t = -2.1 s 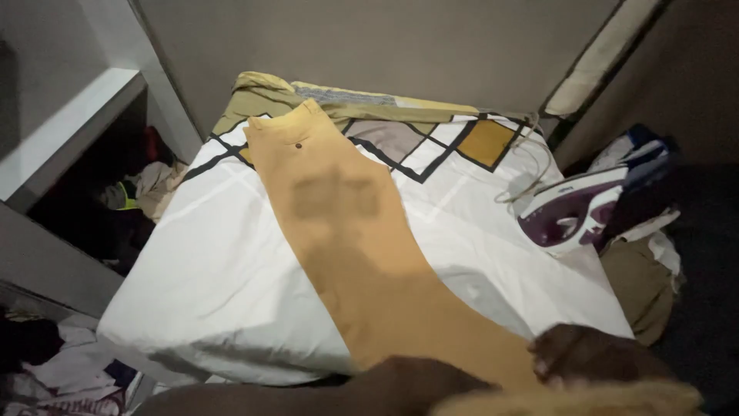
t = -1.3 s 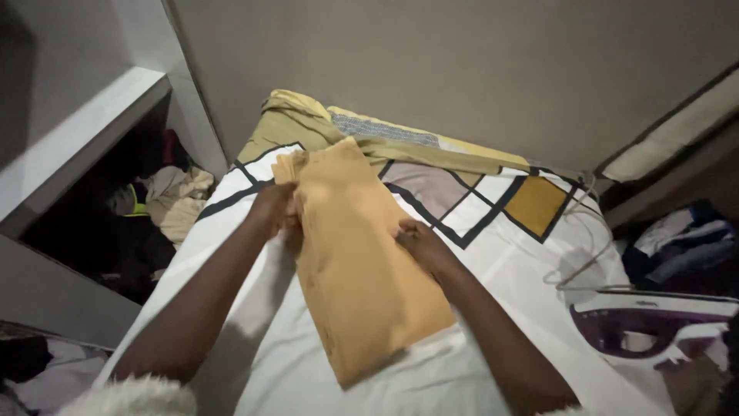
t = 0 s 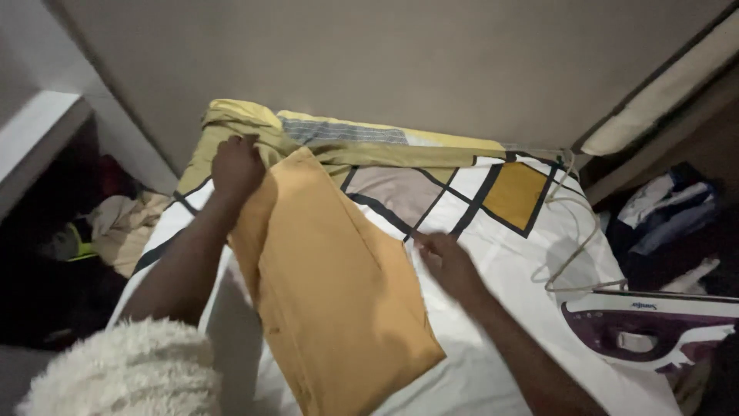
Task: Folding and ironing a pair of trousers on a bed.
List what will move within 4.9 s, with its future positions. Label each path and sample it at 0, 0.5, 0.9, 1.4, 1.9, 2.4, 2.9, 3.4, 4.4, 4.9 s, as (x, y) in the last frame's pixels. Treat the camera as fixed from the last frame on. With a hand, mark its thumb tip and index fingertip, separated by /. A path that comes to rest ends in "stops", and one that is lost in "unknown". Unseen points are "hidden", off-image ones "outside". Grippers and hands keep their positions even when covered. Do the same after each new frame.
mustard yellow trousers: (333, 283) (333, 283) (333, 283) (333, 283) (332, 289) (346, 304) (337, 294) (343, 284) (312, 222) (311, 219)
white geometric-patterned bed sheet: (433, 289) (439, 296) (431, 285) (358, 320) stops
left hand: (261, 152)/(255, 137) (244, 142)/(248, 122) (261, 114)/(253, 95) (295, 339)/(305, 290) outside/(352, 395) outside/(346, 409) outside/(335, 408) (308, 379)/(329, 337) (249, 225)/(262, 220) (264, 254)/(233, 244)
right hand: (421, 251)/(419, 241) (414, 147)/(412, 142) (403, 163)/(406, 155) (423, 274)/(418, 252) (443, 372)/(412, 353) (453, 367)/(427, 354) (433, 335)/(410, 312) (429, 303)/(390, 292) (353, 217)/(349, 210) (351, 202)/(352, 195)

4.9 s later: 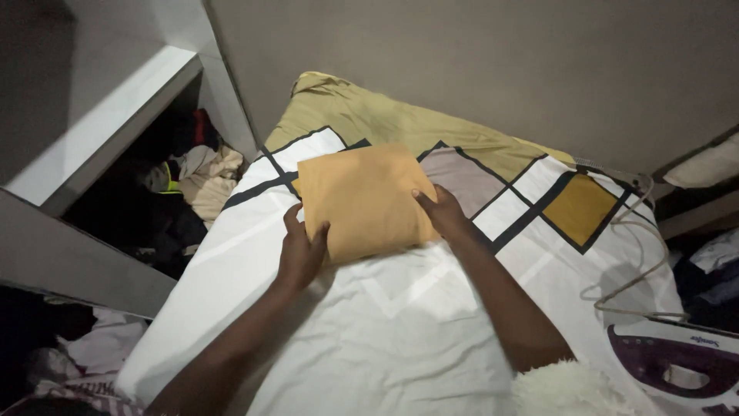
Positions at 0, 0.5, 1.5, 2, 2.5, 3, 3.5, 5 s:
mustard yellow trousers: (369, 202) (368, 197) (365, 208) (360, 186) (395, 179) (386, 241) stops
left hand: (326, 223)/(300, 208) (357, 203)/(347, 179) (279, 205)/(275, 205) (277, 190)/(294, 196) (322, 194)/(360, 197) (340, 271)/(337, 277) (335, 214)/(334, 220) (327, 190)/(322, 190)
right hand: (412, 194)/(412, 188) (366, 198)/(360, 175) (359, 271)/(357, 224) (348, 220)/(349, 186) (453, 192)/(432, 183) (464, 249)/(462, 251) (449, 230)/(457, 235) (332, 290)/(335, 289)

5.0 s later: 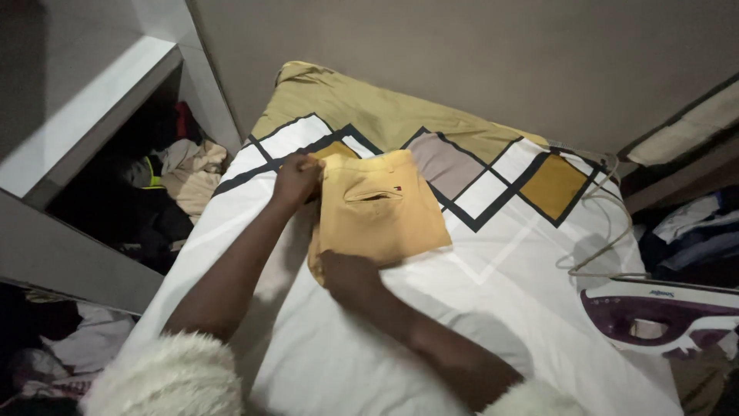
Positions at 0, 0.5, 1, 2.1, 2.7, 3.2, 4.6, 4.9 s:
left hand: (321, 171)/(316, 172) (328, 263)/(315, 273) (317, 253)/(310, 257) (316, 237)/(307, 248) (343, 204)/(344, 202) (348, 204)/(345, 199) (345, 211)/(346, 205) (340, 219)/(348, 211)
right hand: (332, 264)/(334, 264) (319, 169)/(327, 151) (322, 158)/(328, 156) (431, 183)/(433, 180) (373, 207)/(373, 204) (376, 205)/(374, 205) (383, 209)/(379, 199) (385, 211)/(383, 206)

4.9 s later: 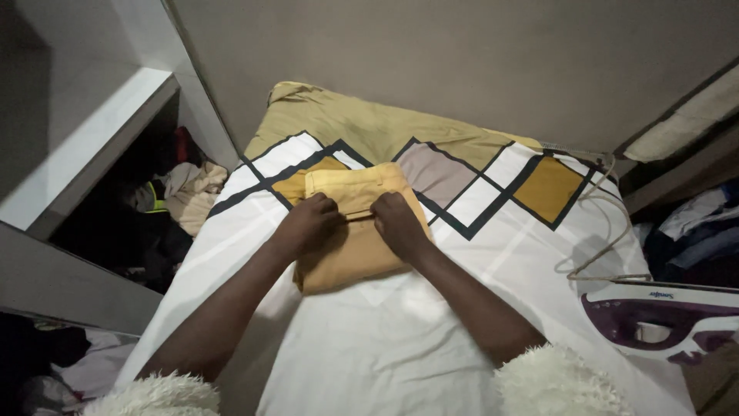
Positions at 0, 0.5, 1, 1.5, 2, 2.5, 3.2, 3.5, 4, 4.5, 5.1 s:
left hand: (334, 227)/(341, 219) (341, 222)/(334, 215) (343, 221)/(338, 215) (343, 215)/(340, 208) (350, 226)/(350, 220) (360, 232)/(354, 223) (356, 228)/(349, 224) (356, 222)/(353, 221) (355, 223)/(357, 218) (357, 220)/(355, 216) (358, 230)/(357, 224)
right hand: (378, 217)/(375, 212) (377, 215)/(378, 208) (369, 226)/(368, 220) (371, 233)/(372, 225) (369, 231)/(367, 223) (366, 227)/(368, 221) (364, 221)/(363, 219) (364, 216)/(362, 218) (366, 219)/(364, 218) stops

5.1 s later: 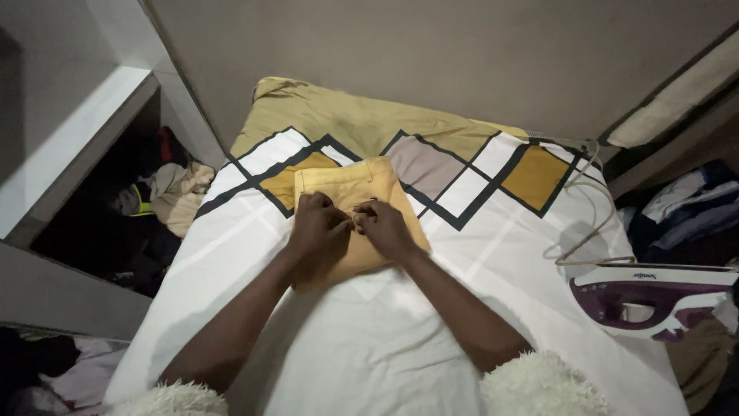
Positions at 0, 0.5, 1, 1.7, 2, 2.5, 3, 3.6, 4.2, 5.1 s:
mustard yellow trousers: (356, 222) (350, 226) (353, 223) (349, 217) (352, 223) (352, 220) (347, 208) (250, 202) (49, 175) outside
left hand: (346, 227)/(346, 221) (346, 221)/(339, 216) (345, 223)/(342, 219) (314, 207)/(295, 184) (299, 227)/(288, 233) (312, 211)/(312, 224) (271, 199)/(300, 209) (176, 228)/(216, 205) outside/(54, 178) outside
right hand: (358, 216)/(354, 212) (358, 217)/(355, 213) (358, 218)/(353, 212) (377, 197)/(382, 173) (402, 195)/(409, 209) (385, 193)/(383, 201) (397, 191)/(385, 180) (343, 163)/(331, 167) (208, 130)/(184, 134) (140, 104)/(140, 104)

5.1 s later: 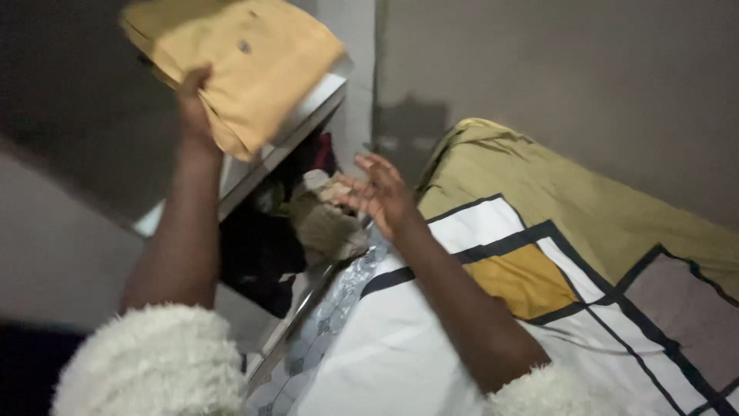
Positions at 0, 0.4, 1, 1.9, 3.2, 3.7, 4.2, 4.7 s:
mustard yellow trousers: (245, 64) (280, 80) (270, 117) hidden hidden hidden hidden hidden
white geometric-patterned bed sheet: (543, 370) (543, 370) (543, 370) (543, 370) (485, 406) (494, 401) (480, 406) (476, 413)
left hand: (207, 69)/(216, 51) (259, 99)/(246, 102) (423, 265)/(412, 239) outside (463, 157)/(451, 144) (485, 161)/(479, 130) (500, 183)/(493, 153) (464, 150)/(464, 147)
right hand: (376, 162)/(368, 152) (379, 173)/(371, 170) (648, 360)/(611, 317) outside outside outside outside outside

